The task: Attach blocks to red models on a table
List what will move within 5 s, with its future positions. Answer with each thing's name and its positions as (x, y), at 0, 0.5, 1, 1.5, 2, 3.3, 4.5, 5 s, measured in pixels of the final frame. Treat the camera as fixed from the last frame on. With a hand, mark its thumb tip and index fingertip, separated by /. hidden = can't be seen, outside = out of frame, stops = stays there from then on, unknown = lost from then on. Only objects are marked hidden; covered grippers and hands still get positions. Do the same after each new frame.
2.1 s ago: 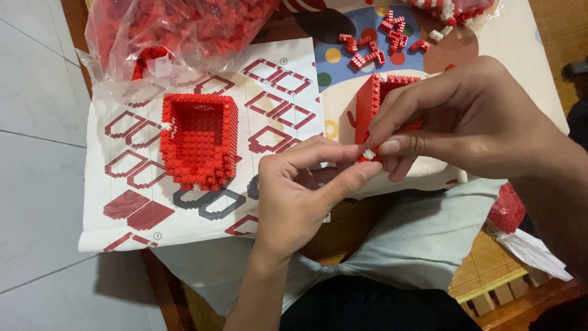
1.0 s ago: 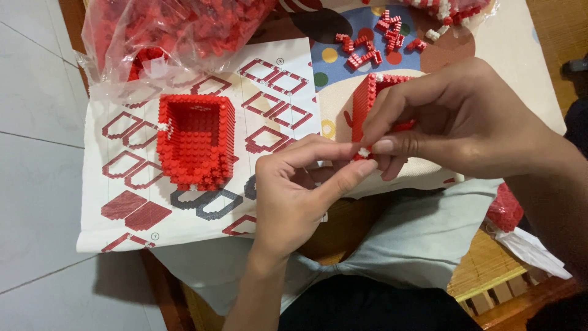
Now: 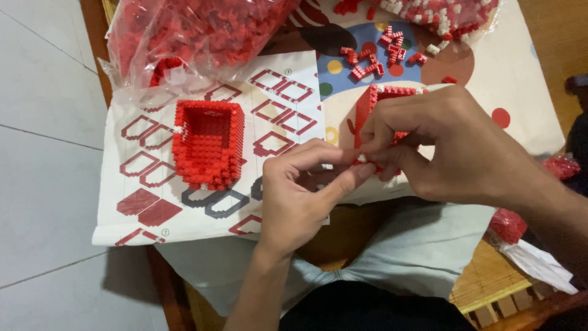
small red and white block assembly: (362, 160) (366, 162) (344, 148) (358, 143) (349, 154) (349, 146) (355, 138) (354, 136)
tiny red block: hidden hidden hidden hidden (384, 54) (364, 134) (357, 133) (355, 133)
left hand: (368, 169)/(361, 164) (363, 168)/(359, 161) (338, 144)/(346, 151) (354, 147)/(356, 140) (362, 155)/(363, 148) (357, 149)/(355, 139) (343, 141)/(350, 129) (340, 140)/(349, 129)
right hand: (388, 148)/(378, 162) (369, 157)/(371, 159) (399, 23)/(407, 30) (382, 69)/(371, 69) (391, 61)/(394, 56) (369, 134)/(362, 127) (366, 138)/(361, 127) (362, 137)/(361, 129)

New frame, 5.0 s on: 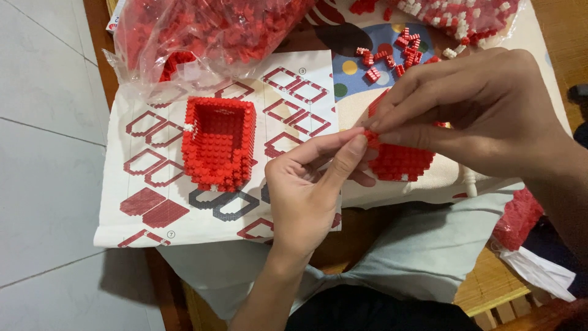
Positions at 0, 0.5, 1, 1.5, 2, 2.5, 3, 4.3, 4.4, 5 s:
small red and white block assembly: (370, 140) (370, 139) (369, 138) (369, 138) (369, 137) (366, 136) (368, 137) (383, 146) stops
left hand: (356, 143)/(363, 132) (356, 143)/(362, 132) (355, 142)/(360, 133) (355, 141)/(361, 133) (357, 141)/(359, 127) (356, 144)/(358, 122) (360, 150)/(359, 126) (377, 155)/(376, 148) stops
right hand: (380, 141)/(379, 133) (378, 140)/(376, 130) (380, 143)/(377, 128) (381, 139)/(375, 127) (376, 132)/(367, 120) (374, 134)/(366, 124) (377, 140)/(369, 128) (485, 37)/(491, 43) (492, 35)/(498, 37) (472, 41)/(474, 37)

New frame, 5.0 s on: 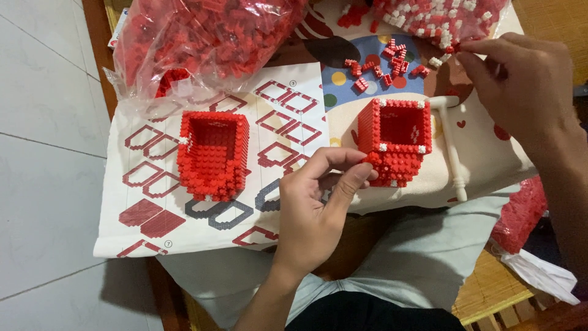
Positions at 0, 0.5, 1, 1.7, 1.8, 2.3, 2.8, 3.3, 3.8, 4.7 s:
tiny white block: hidden hidden hidden hidden hidden hidden (433, 113) (381, 146) (380, 146) (374, 143)
left hand: (367, 169)/(368, 162) (367, 169)/(368, 163) (366, 166)/(367, 161) (365, 166)/(365, 160) (365, 166)/(365, 160) (367, 167)/(369, 160) (367, 164)/(370, 147) (367, 166)/(370, 151) stops
right hand: (462, 53)/(464, 49) (460, 54)/(462, 38) (451, 59)/(465, 45) (465, 53)/(466, 59) (465, 55)/(466, 54) (459, 57)/(472, 60) (430, 124)/(431, 84) (387, 157)/(377, 138) (384, 153)/(377, 138) (378, 148)/(372, 142)

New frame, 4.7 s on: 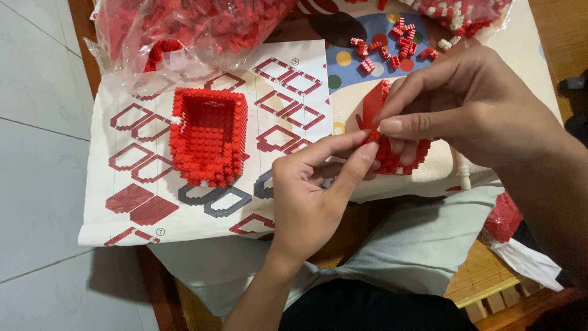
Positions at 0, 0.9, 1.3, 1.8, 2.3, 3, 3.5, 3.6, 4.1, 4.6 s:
small red and white block assembly: (373, 137) (364, 136) (360, 136) (359, 131) (361, 132) (364, 142) (373, 140) (375, 143) (372, 144) (377, 149)
tiny white block: (379, 129) (370, 128) (363, 128) (363, 122) (365, 123) (367, 132) (374, 135) (376, 139) (373, 140) (378, 146)
left hand: (371, 152)/(371, 138) (364, 150)/(365, 138) (361, 147)/(363, 122) (360, 144)/(362, 122) (362, 146)/(359, 123) (365, 154)/(366, 133) (373, 151)/(372, 140) (378, 156)/(374, 144) (374, 154)/(372, 147) (380, 160)/(377, 150)
right hand: (384, 133)/(378, 127) (370, 134)/(370, 123) (362, 130)/(364, 126) (364, 120)/(363, 116) (364, 126)/(364, 120) (364, 139)/(369, 136) (462, 10)/(446, 18) (465, 19)/(456, 23) (449, 27)/(439, 34) (446, 47)/(421, 47)

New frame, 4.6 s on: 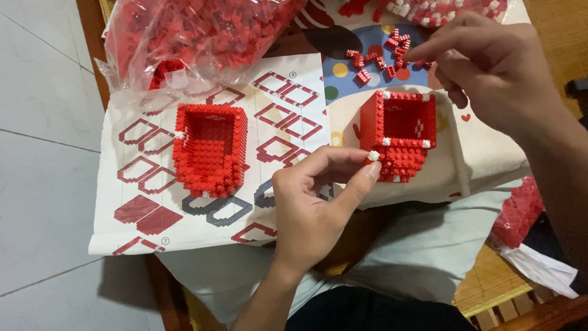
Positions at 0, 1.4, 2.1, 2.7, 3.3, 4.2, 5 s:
small red and white block assembly: (372, 158) (370, 151) (378, 155) (376, 154) (376, 151) stops
tiny white block: (373, 155) (370, 148) (378, 151) (376, 151) (376, 148) (379, 143) (375, 143)
right hand: (441, 56)/(416, 57) (479, 28)/(491, 17) (456, 41)/(464, 32) (456, 43)/(464, 31) (456, 41)/(468, 28) (468, 36)/(472, 29) (476, 55)/(504, 55)

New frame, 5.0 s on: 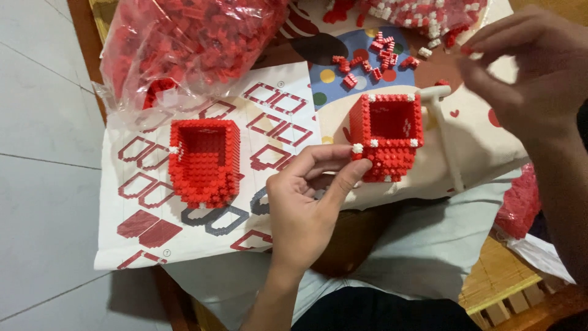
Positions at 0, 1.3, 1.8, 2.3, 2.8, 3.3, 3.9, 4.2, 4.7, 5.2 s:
small red and white block assembly: (357, 152) (363, 157) (361, 155) (360, 155) (355, 154) (357, 159) (360, 159) (343, 146) (334, 140) (339, 143)
tiny white block: (357, 148) (364, 154) (361, 152) (360, 151) (356, 150) (358, 157) (359, 160) (343, 147) (334, 141) (339, 144)
tiny red block: (464, 52) (372, 150) (367, 147) (364, 146) (359, 145) (359, 151) (363, 152) (345, 138) (334, 133) (340, 136)
left hand: (363, 165)/(354, 154) (364, 171)/(361, 155) (364, 170)/(358, 152) (364, 171)/(355, 153) (361, 169)/(353, 152) (361, 172)/(356, 157) (360, 172)/(357, 153) (350, 161)/(342, 142) (339, 156)/(332, 138) (340, 160)/(335, 139)
right hand: (456, 53)/(482, 52) (378, 153)/(369, 149) (372, 150)/(364, 141) (369, 151)/(361, 140) (366, 137)/(358, 140) (363, 147)/(359, 147) (365, 154)/(362, 146) (469, 30)/(473, 30) (449, 36)/(448, 29) (448, 37)/(454, 33)

